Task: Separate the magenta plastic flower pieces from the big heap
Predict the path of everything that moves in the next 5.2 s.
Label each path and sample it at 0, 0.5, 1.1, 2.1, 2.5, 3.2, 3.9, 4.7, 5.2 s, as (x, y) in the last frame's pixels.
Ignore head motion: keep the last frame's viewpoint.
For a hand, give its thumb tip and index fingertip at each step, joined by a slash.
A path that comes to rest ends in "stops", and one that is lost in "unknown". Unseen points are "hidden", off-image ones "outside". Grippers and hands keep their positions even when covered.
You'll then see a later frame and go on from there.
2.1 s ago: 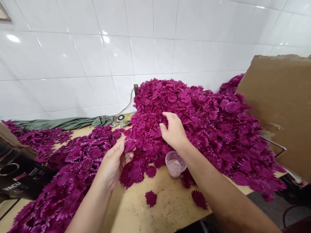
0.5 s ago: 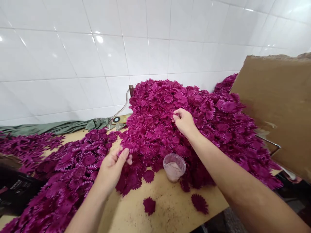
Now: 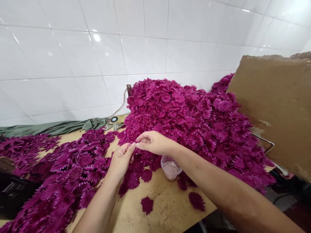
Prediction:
stack of magenta plastic flower pieces: (134, 146) (132, 146) (115, 153) (127, 150) (113, 157) (128, 148) (119, 146) (136, 144) (133, 141)
left hand: (138, 143)/(133, 155) (131, 143)/(132, 153) (124, 150)/(122, 152) (122, 146)/(122, 160) (114, 151)/(113, 153) (124, 145)/(131, 152) (125, 144)/(121, 142) (142, 139)/(135, 150) (134, 139)/(132, 146)
right hand: (134, 147)/(135, 145) (133, 146)/(135, 146) (166, 122)/(164, 113) (133, 143)/(136, 149) (168, 120)/(168, 116) (133, 149)/(134, 157) (154, 127)/(156, 128) (135, 145)/(139, 144) (140, 131)/(145, 135)

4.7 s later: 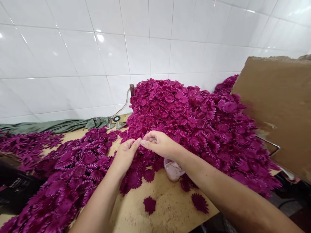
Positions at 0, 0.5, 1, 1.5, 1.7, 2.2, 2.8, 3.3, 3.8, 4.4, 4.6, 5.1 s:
stack of magenta plastic flower pieces: (139, 143) (136, 140) (131, 147) (133, 145) (132, 146) (130, 144) (125, 147) (125, 147) (126, 149) (122, 153) (129, 152) (123, 151)
left hand: (145, 139)/(138, 149) (137, 138)/(135, 145) (139, 143)/(137, 148) (139, 147)/(135, 138) (137, 144)/(134, 140) (132, 141)/(133, 138) (131, 147)/(126, 138) (130, 147)/(126, 140) (133, 151)/(130, 140) (129, 148)/(131, 146) (137, 150)/(136, 148) (130, 147)/(128, 151)
right hand: (138, 145)/(142, 143) (143, 131)/(148, 135) (148, 131)/(149, 130) (135, 146)/(137, 144) (131, 147)/(135, 149) (133, 144)/(136, 146) (149, 135)/(154, 131) (142, 145)/(135, 144) (128, 152)/(130, 151) (138, 140)/(139, 141) (132, 145)/(135, 149) (126, 149)/(129, 148)

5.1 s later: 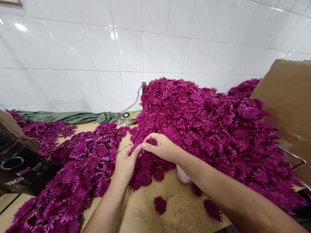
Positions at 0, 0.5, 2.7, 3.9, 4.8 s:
magenta plastic flower piece: hidden hidden outside outside (101, 231)
small bunch of magenta flower pieces: hidden hidden outside outside (99, 188)
left hand: (145, 145)/(142, 148) (137, 141)/(143, 154) outside outside (108, 190)/(106, 173)

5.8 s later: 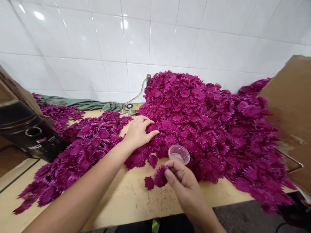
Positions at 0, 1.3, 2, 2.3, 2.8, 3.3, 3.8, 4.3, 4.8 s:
magenta plastic flower piece: (161, 176) (206, 164) (157, 157) (155, 147) (161, 137) (160, 146) (160, 148) (160, 138) (158, 138)
left hand: (158, 131)/(153, 124) (157, 187)/(165, 185) (160, 155)/(161, 160) (159, 144)/(157, 152) (163, 133)/(161, 143) (162, 141)/(166, 142) (162, 141)/(167, 143) (168, 134)/(167, 138) (160, 132)/(158, 140)
right hand: (164, 169)/(161, 173) (211, 163)/(209, 163) (162, 173)/(155, 169) (168, 152)/(167, 148) (159, 137)/(159, 136) (177, 157)/(176, 155) (177, 157)/(176, 157) (168, 130)/(169, 131) (159, 127)/(159, 131)

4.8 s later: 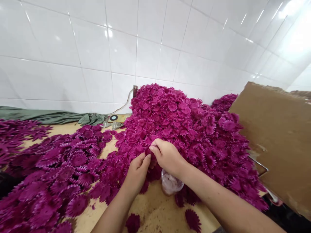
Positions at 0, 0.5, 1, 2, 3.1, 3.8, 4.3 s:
magenta plastic flower piece: (150, 157) (146, 154) (145, 152) (144, 152) (139, 153) (144, 153) (141, 150)
left hand: (153, 154)/(152, 164) (140, 149)/(141, 165) (149, 152)/(149, 150) (144, 152)/(141, 144) (145, 153)/(140, 144) (142, 153)/(139, 148) (144, 151)/(141, 146)
right hand: (152, 148)/(151, 152) (143, 156)/(138, 152) (146, 142)/(148, 153) (142, 156)/(137, 151) (157, 129)/(153, 132) (138, 160)/(137, 151) (145, 148)/(143, 150)

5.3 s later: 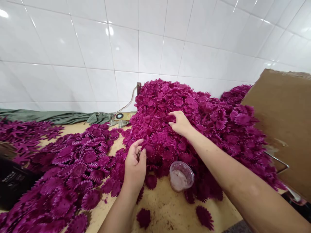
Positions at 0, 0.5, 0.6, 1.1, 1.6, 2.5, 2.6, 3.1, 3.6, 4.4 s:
magenta plastic flower piece: (145, 150) (144, 148) (145, 149) (144, 150) (145, 151) (148, 148) (149, 147) (146, 151) (152, 155) (153, 152)
left hand: (148, 148)/(144, 141) (144, 146)/(141, 142) (142, 145)/(140, 142) (142, 147)/(144, 146) (147, 149)/(147, 146) (149, 149)/(148, 144) (149, 149)/(148, 144) (150, 150)/(150, 143) (156, 154)/(159, 147) (153, 151)/(150, 151)
right hand: (170, 126)/(166, 118) (144, 150)/(141, 145) (144, 153)/(139, 146) (152, 142)/(152, 145) (154, 139)/(153, 143) (152, 142)/(148, 143) (152, 140)/(150, 144) (149, 141)/(152, 151) (153, 145)/(161, 156) (156, 153)/(162, 158)

